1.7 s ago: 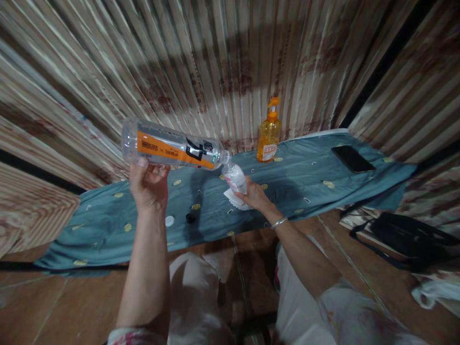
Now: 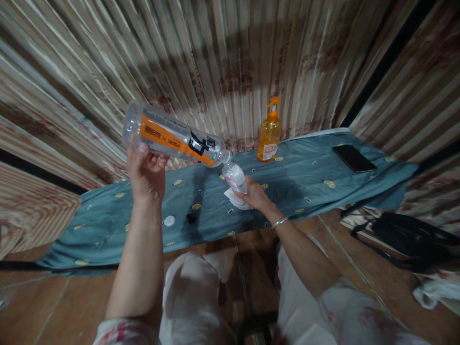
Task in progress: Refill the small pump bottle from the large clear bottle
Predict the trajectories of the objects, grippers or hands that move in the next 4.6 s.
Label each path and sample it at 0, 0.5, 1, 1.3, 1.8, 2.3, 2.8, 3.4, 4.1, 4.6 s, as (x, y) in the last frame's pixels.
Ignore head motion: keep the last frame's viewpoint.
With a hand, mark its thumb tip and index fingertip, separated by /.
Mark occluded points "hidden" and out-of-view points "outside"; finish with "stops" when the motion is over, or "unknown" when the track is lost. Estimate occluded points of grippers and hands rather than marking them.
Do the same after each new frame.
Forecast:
large clear bottle with orange and silver label: (175, 139) (176, 134) (177, 131) (177, 130) (178, 128) (179, 128) (176, 150) (186, 175) (181, 186) (170, 185)
left hand: (147, 146)/(145, 144) (148, 140)/(144, 138) (145, 134)/(141, 131) (146, 133)/(141, 132) (146, 133)/(140, 127) (149, 129)/(146, 129) (149, 158)/(140, 153) (149, 185)/(160, 184) (152, 200)/(164, 196) (152, 205)/(160, 199)

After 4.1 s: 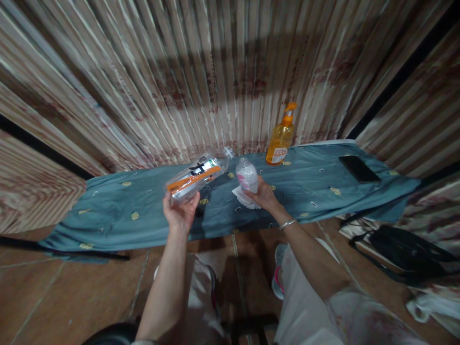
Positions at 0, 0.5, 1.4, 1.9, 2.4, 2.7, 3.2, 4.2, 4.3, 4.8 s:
large clear bottle with orange and silver label: (198, 177) (185, 176) (175, 172) (170, 173) (188, 175) (190, 176) (181, 180) (180, 183) stops
black dispenser cap: (199, 212) (199, 212) (199, 212) (199, 212) (199, 212) (199, 212) (199, 212) (198, 212) (199, 211) (229, 163)
left hand: (168, 188)/(178, 186) (167, 193)/(173, 189) (183, 192)/(180, 193) (191, 193)/(179, 188) (199, 197)/(181, 190) (200, 198)/(183, 191) (196, 200)/(180, 192) (204, 217)/(198, 208) (206, 214)/(200, 208) (235, 168)/(229, 160)

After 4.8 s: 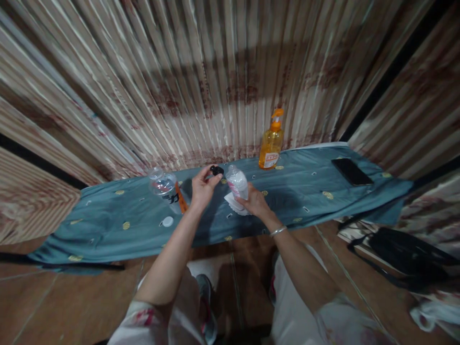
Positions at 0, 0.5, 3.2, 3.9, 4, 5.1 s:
black dispenser cap: (217, 171) (232, 166) (237, 164) (238, 167) stops
left hand: (222, 176)/(217, 168) (234, 171)/(231, 162) (248, 194)/(237, 179) stops
right hand: (237, 198)/(242, 186) (237, 198)/(242, 184) (240, 169)/(234, 166) (235, 173)/(237, 165) stops

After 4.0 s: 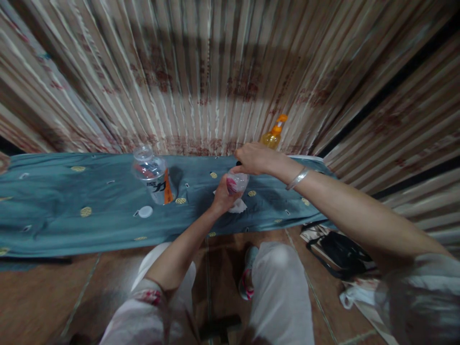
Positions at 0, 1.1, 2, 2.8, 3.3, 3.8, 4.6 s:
black dispenser cap: (239, 163) (240, 165) (241, 164) (240, 162) (238, 164) (244, 160) (254, 155)
right hand: (235, 170)/(237, 159) (238, 170)/(237, 162) (236, 170)/(234, 160) (234, 168)/(237, 159) (236, 169)/(235, 160) (235, 179)/(245, 161) (237, 179)/(240, 178)

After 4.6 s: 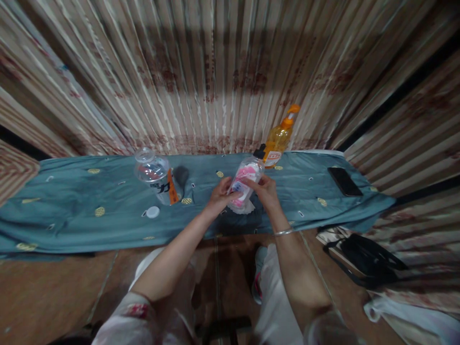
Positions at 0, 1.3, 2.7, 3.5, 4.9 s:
small bottle with pink and white label: (246, 180) (215, 188) (216, 190) (219, 191) (206, 188)
black dispenser cap: (260, 152) (216, 160) (219, 155) (218, 170) (204, 168)
white tissue: (242, 206) (240, 203) (214, 172) (233, 188) (223, 191)
left hand: (242, 194)/(234, 179) (222, 198)/(212, 189) (222, 195)/(216, 188) (221, 201)/(213, 181) (212, 198)/(202, 178)
right hand: (242, 179)/(246, 178) (236, 199)/(239, 197) (214, 186)/(204, 177) (230, 179)/(226, 175) (225, 185)/(220, 181)

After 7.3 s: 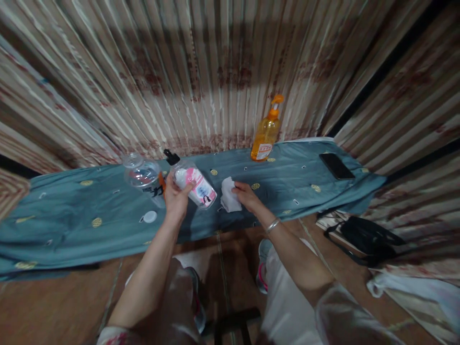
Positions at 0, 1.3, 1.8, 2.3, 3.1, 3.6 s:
small bottle with pink and white label: (194, 185) (272, 151) (271, 153) (274, 151) (272, 158) (272, 158)
black dispenser cap: (172, 157) (275, 127) (275, 131) (279, 131) (279, 136) (281, 137)
left hand: (196, 181)/(181, 172) (279, 152)/(268, 136) (278, 155)/(268, 143) (273, 165)/(264, 148) (225, 204)/(212, 186) (161, 218)/(151, 212)

